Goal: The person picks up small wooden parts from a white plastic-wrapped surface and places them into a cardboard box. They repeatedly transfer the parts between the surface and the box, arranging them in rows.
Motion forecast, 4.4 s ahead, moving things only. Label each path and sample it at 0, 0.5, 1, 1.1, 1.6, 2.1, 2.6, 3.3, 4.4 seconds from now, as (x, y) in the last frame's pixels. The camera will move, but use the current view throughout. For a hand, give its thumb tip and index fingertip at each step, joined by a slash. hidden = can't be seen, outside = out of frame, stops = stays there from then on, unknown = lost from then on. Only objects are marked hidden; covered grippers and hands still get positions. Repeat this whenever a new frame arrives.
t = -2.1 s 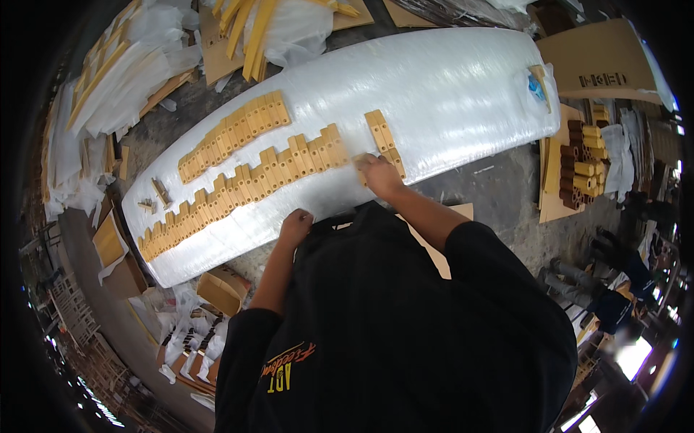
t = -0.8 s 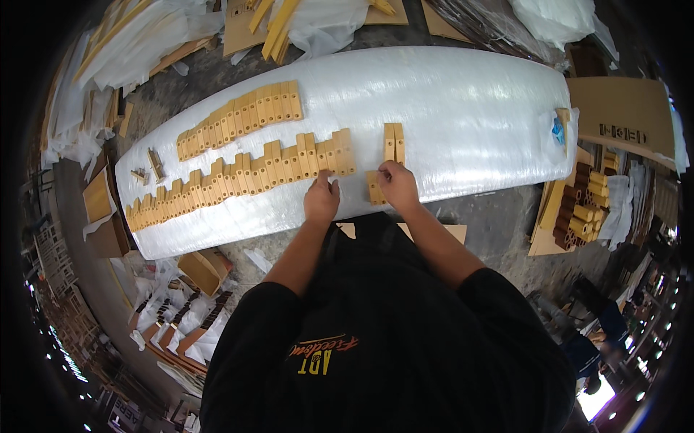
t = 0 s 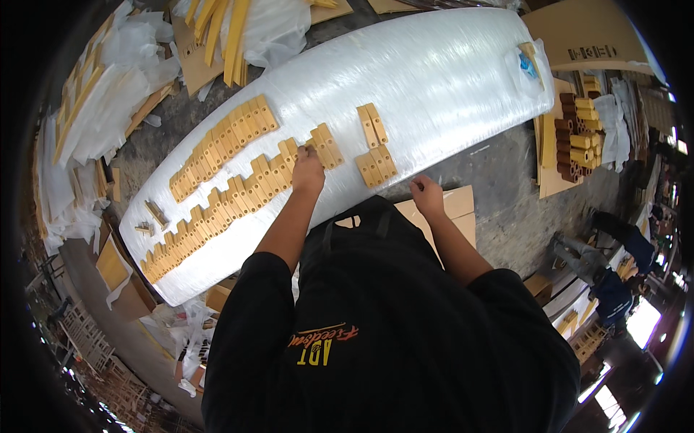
short wooden block pair: (384, 162) (384, 162) (382, 163) (382, 162) (375, 166) (367, 171) (367, 173) (363, 175) (371, 171)
short wooden block pair: (369, 170) (369, 170) (369, 170) (369, 170) (369, 170) (351, 181) stops
short wooden block pair: (309, 155) (319, 165) (329, 181) (330, 180) (330, 183) (334, 188) stops
left hand: (315, 162)/(309, 143) (323, 174)/(315, 156) (336, 191)/(325, 172) (337, 192)/(326, 174) (339, 186)/(322, 190) (346, 193)/(325, 191) (351, 193)/(323, 187) (347, 192)/(322, 187) (295, 189)/(285, 164)
right hand: (410, 182)/(413, 181) (399, 162)/(401, 161) (385, 164)/(394, 155) (381, 164)/(391, 156) (372, 171)/(382, 161) (364, 174)/(374, 165) (367, 180)/(375, 169) (369, 191)/(363, 160) (406, 220)/(423, 193)

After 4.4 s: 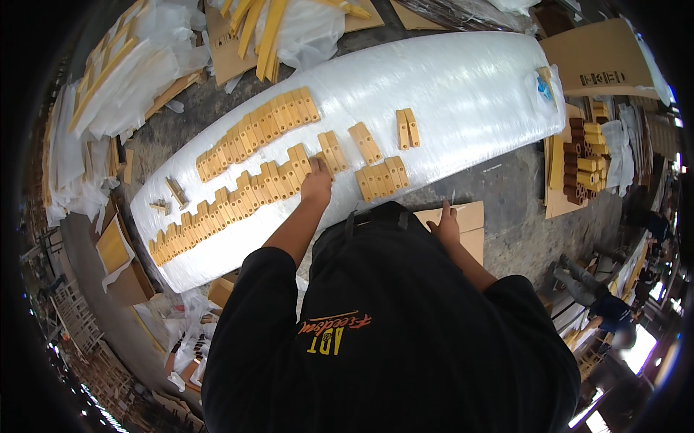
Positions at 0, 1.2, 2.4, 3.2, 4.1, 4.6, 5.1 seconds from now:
short wooden block pair: (321, 166) (344, 193) stops
short wooden block pair: hidden (285, 180) (301, 195) (306, 206) stops
short wooden block pair: hidden hidden (262, 189) (284, 220) stops
short wooden block pair: hidden hidden hidden hidden (234, 207) (243, 202) (250, 217)
short wooden block pair: hidden hidden hidden hidden (214, 216) (224, 211) (229, 219)
left hand: (325, 183)/(318, 158) (347, 194)/(337, 198) (272, 197)/(262, 174) (298, 231)/(282, 209) (218, 221)/(206, 211) (233, 224)/(224, 202) (236, 233)/(228, 211)
right hand: (428, 223)/(445, 198) (389, 171)/(398, 168) (304, 210)/(298, 192) (312, 218)/(303, 199) (252, 217)/(241, 200) (252, 215)/(244, 193) (262, 229)/(251, 209)

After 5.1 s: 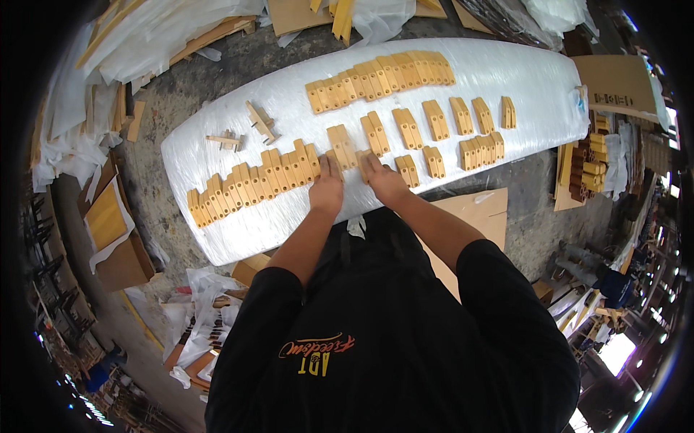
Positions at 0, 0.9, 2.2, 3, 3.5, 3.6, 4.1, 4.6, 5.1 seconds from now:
short wooden block pair: (365, 165) (368, 176) (374, 183) stops
short wooden block pair: (331, 166) (334, 184) (345, 193) stops
short wooden block pair: hidden (289, 170) (297, 171) (312, 204) stops
short wooden block pair: hidden hidden (263, 185) (282, 214) stops
short wooden block pair: hidden hidden (233, 194) (233, 194) (233, 194) (234, 193) (242, 191) (251, 210) (254, 220)
short wooden block pair: hidden hidden (209, 206) (209, 206) (209, 206) (210, 205) (216, 205) (224, 221) (232, 236)
left hand: (336, 183)/(330, 156) (336, 199)/(330, 174) (267, 200)/(264, 174) (287, 232)/(282, 205) (230, 223)/(209, 203) (224, 223)/(207, 198) (218, 219)/(213, 195) (234, 237)/(222, 213) (242, 251)/(230, 228)
right hand: (374, 180)/(366, 157) (374, 191)/(365, 170) (308, 185)/(295, 162) (318, 220)/(310, 196) (257, 215)/(242, 188) (248, 213)/(231, 184) (249, 205)/(237, 186) (258, 222)/(245, 203) (258, 235)/(247, 217)

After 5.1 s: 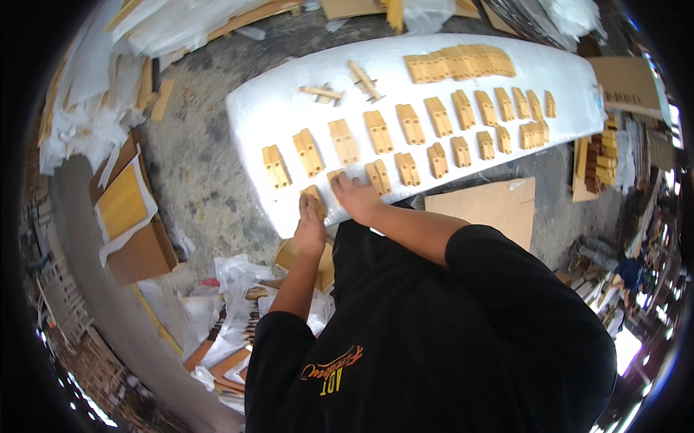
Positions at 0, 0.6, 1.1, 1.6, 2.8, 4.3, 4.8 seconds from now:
short wooden block pair: (543, 132) (543, 132) (543, 132) (543, 132) (543, 132) (541, 133) (526, 131)
short wooden block pair: (526, 136) (526, 136) (526, 136) (526, 136) (526, 136) (522, 138) (510, 139)
short wooden block pair: (503, 140) (503, 140) (503, 140) (503, 140) (503, 140) (520, 139) (509, 140)
short wooden block pair: (485, 145) (485, 145) (485, 145) (485, 145) (484, 145) (510, 142) (499, 144)
short wooden block pair: (461, 152) (461, 152) (461, 152) (461, 152) (473, 149) (508, 144) (497, 147)
short wooden block pair: (437, 160) (437, 160) (437, 160) (437, 160) (459, 153) (502, 146) (492, 152)
short wooden block pair: (407, 169) (407, 169) (407, 169) (407, 169) (442, 157) (495, 147) (484, 154)
short wooden block pair: (378, 178) (378, 178) (378, 178) (388, 177) (436, 160) (487, 148) (477, 157)
short wooden block pair: (339, 184) (336, 186) (344, 184) (360, 182) (408, 163) (461, 153) (450, 162)
short wooden block pair: (312, 201) (309, 198) (327, 190) (343, 185) (388, 167) (416, 162) (417, 170)
left hand: (321, 219)/(310, 193) (328, 197)/(297, 194) (354, 188)/(318, 188) (371, 184)/(337, 186) (418, 169)/(380, 169) (440, 165)/(416, 178) (447, 160)/(419, 169)
right hand: (347, 199)/(335, 179) (481, 183)/(488, 176) (499, 202)/(499, 206) (495, 201)/(493, 206) (503, 154)/(500, 158) (540, 133)/(541, 133) (522, 128)/(524, 125)

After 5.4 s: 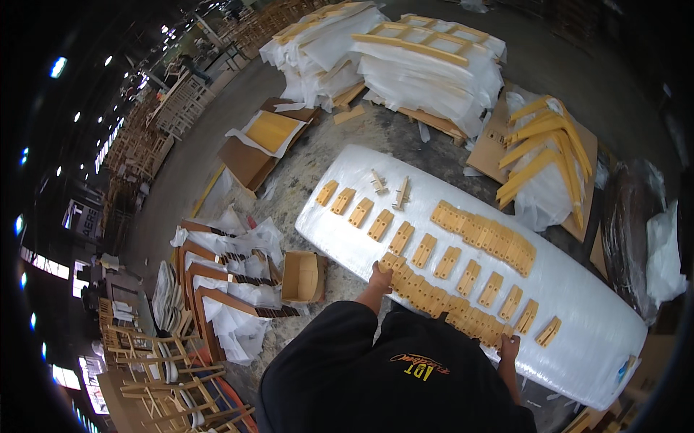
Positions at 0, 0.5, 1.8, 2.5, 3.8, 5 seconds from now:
short wooden block pair: (504, 337) (502, 336) (503, 339) (501, 335) (419, 287) (418, 289)
short wooden block pair: hidden hidden (493, 334) (490, 331) (411, 285) hidden
short wooden block pair: hidden hidden (483, 329) (480, 326) (403, 280) hidden
short wooden block pair: hidden hidden (473, 323) (468, 321) (393, 275) hidden
short wooden block pair: (387, 264) (387, 264) (384, 261) (387, 262) (312, 221) (311, 225)
left hand: (393, 267)/(375, 259) (395, 265)/(401, 273) (408, 283)/(415, 300) (393, 249)/(381, 253) (314, 210)/(312, 216) (329, 206)/(321, 208)
right hand: (503, 330)/(507, 335) (506, 338)/(497, 336) (502, 352)/(486, 357) (507, 333)/(508, 341) (422, 286)/(428, 295) (540, 337)/(546, 350)

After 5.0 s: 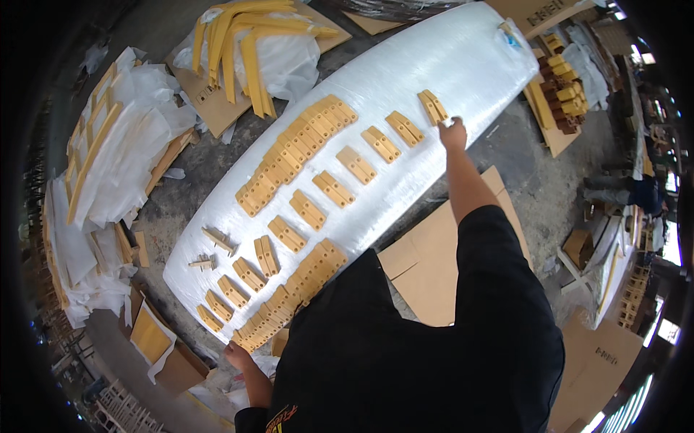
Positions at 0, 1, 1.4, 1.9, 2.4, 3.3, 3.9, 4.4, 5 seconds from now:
long wooden block pair: (433, 107) (391, 140) (376, 146) (355, 164) (334, 179) (312, 200) (291, 221) stops
long wooden block pair: (404, 129) (377, 152) (371, 156) (353, 175) (316, 193) (299, 214) (281, 234) (285, 230) (285, 230)
long wooden block pair: (381, 144) (360, 167) (356, 172) (341, 186) (307, 206) (290, 226) (273, 244) stops
long wooden block pair: (356, 165) (356, 165) (337, 190) (322, 202) (298, 218) hidden hidden hidden hidden
long wooden block pair: (333, 189) (333, 189) (333, 189) (312, 216) (287, 232) hidden hidden hidden hidden
long wooden block pair: (308, 209) (308, 209) (308, 209) (295, 227) (279, 241) hidden hidden hidden hidden
long wooden block pair: (286, 234) (286, 234) (286, 234) (284, 238) (273, 252) hidden hidden hidden hidden
long wooden block pair: (267, 255) (267, 255) (267, 255) (267, 255) (256, 268) hidden hidden hidden hidden
long wooden block pair: (219, 305) (219, 305) (214, 317) (231, 296) (230, 290) hidden hidden hidden hidden
long wooden block pair: (209, 318) hidden hidden (216, 301) (221, 294) (214, 306) (212, 322) stops
left hand: (225, 330)/(227, 336) (225, 317)/(227, 319) (205, 308)/(207, 314) (217, 300)/(217, 303) (229, 289)/(219, 294) (209, 299)/(211, 300) (209, 316)/(210, 316) (228, 343)/(242, 348) (236, 329)/(247, 340)
right hand: (435, 121)/(451, 117) (391, 138)/(401, 131) (373, 147)/(386, 134) (350, 166)/(362, 155) (332, 182)/(346, 166) (307, 205)/(327, 183) (297, 224)/(306, 201) (336, 217)/(350, 216) (337, 237)/(352, 235)

